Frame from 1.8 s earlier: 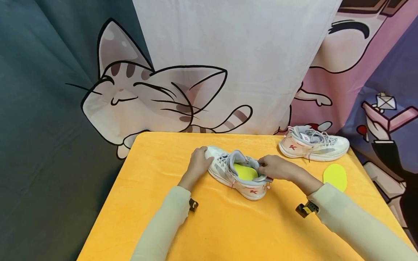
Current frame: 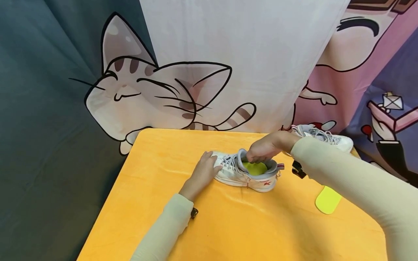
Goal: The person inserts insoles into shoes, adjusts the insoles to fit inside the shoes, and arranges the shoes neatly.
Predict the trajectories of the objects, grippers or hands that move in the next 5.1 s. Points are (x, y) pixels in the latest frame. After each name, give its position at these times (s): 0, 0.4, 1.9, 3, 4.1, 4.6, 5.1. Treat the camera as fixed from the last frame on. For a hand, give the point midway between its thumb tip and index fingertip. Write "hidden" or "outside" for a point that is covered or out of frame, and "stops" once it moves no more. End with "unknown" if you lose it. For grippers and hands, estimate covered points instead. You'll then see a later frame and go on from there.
left hand: (219, 163) (219, 163) (220, 164) (220, 165) (220, 165) (225, 165) (248, 189)
right hand: (248, 163) (249, 164) (252, 168) (248, 168) (242, 172) (253, 151) (254, 158)

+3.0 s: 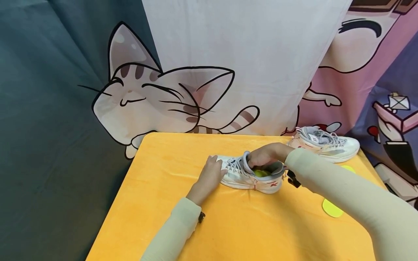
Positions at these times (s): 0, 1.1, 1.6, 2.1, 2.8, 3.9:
yellow insole: (262, 173) hidden (261, 173) (261, 173) (254, 172) (244, 170)
left hand: (224, 167) (224, 167) (229, 168) (253, 192) (246, 182) (233, 167)
right hand: (252, 170) (246, 175) (257, 154) (258, 160) (261, 166) (251, 180)

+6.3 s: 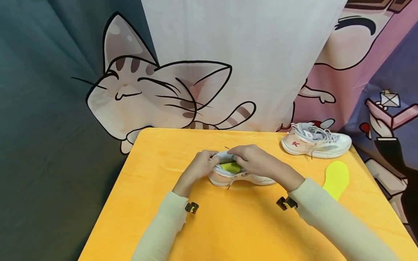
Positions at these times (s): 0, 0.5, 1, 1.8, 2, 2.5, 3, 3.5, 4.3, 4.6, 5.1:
white and peach sneaker: (242, 174) (241, 173) (240, 173) (241, 173) (241, 174) (241, 173) (242, 173) (238, 169) (245, 170) (243, 169) (235, 159)
left hand: (220, 155) (220, 156) (219, 155) (220, 155) (219, 155) (219, 155) (220, 155) (221, 151) (224, 158) (222, 161) (216, 163)
right hand: (231, 155) (232, 164) (233, 166) (235, 168) (235, 167) (233, 166) (228, 167) (241, 180) (242, 181) (239, 178) (235, 168)

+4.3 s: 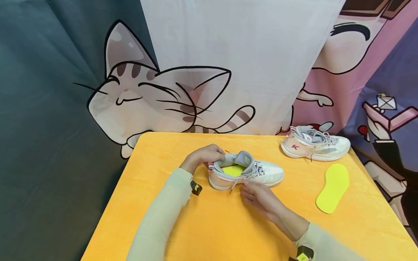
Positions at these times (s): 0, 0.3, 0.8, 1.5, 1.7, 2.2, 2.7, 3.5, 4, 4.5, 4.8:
white and peach sneaker: (245, 173) (244, 172) (236, 162) (216, 157) (210, 156) (198, 153) (197, 152) (196, 152) (197, 152) (202, 149) (202, 149)
yellow insole: (233, 170) (233, 171) (228, 167) (211, 157) (206, 156) (194, 153) stops
left hand: (225, 161) (222, 164) (216, 166) (199, 163) (193, 160) (181, 157) (179, 158) (178, 159) (175, 155) (173, 147) (188, 149)
right hand: (243, 184) (240, 181) (235, 171) (219, 159) (214, 156) (201, 153) (199, 153) (198, 154) (202, 153) (231, 152) (257, 151)

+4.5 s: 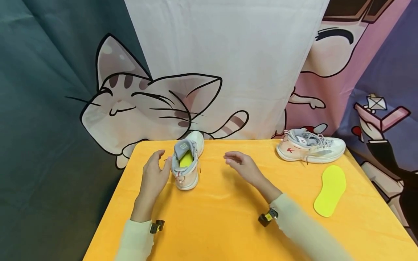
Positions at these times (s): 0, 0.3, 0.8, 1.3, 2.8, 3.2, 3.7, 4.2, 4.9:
white and peach sneaker: (310, 147) (310, 147) (310, 147) (311, 147) (268, 162) (260, 166) (256, 169) (255, 170) (246, 169)
left hand: (166, 154) (181, 157) (206, 164) (228, 169) (248, 156) (244, 160) (240, 161) (243, 171) (242, 172)
right hand: (225, 158) (250, 155) (289, 148) (297, 144) (259, 176) (253, 181) (259, 173) (261, 171) (255, 167)

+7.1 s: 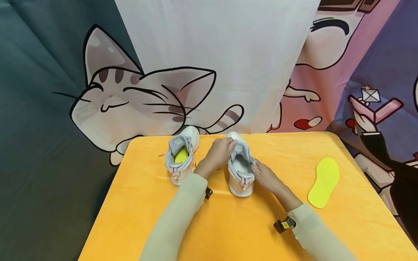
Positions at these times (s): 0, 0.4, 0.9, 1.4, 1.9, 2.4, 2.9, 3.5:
left hand: (236, 145) (232, 143) (237, 147) (236, 152) (232, 148) (235, 152) (233, 163) (236, 162)
right hand: (251, 161) (251, 161) (251, 161) (251, 161) (251, 161) (250, 161) (248, 156) (246, 148)

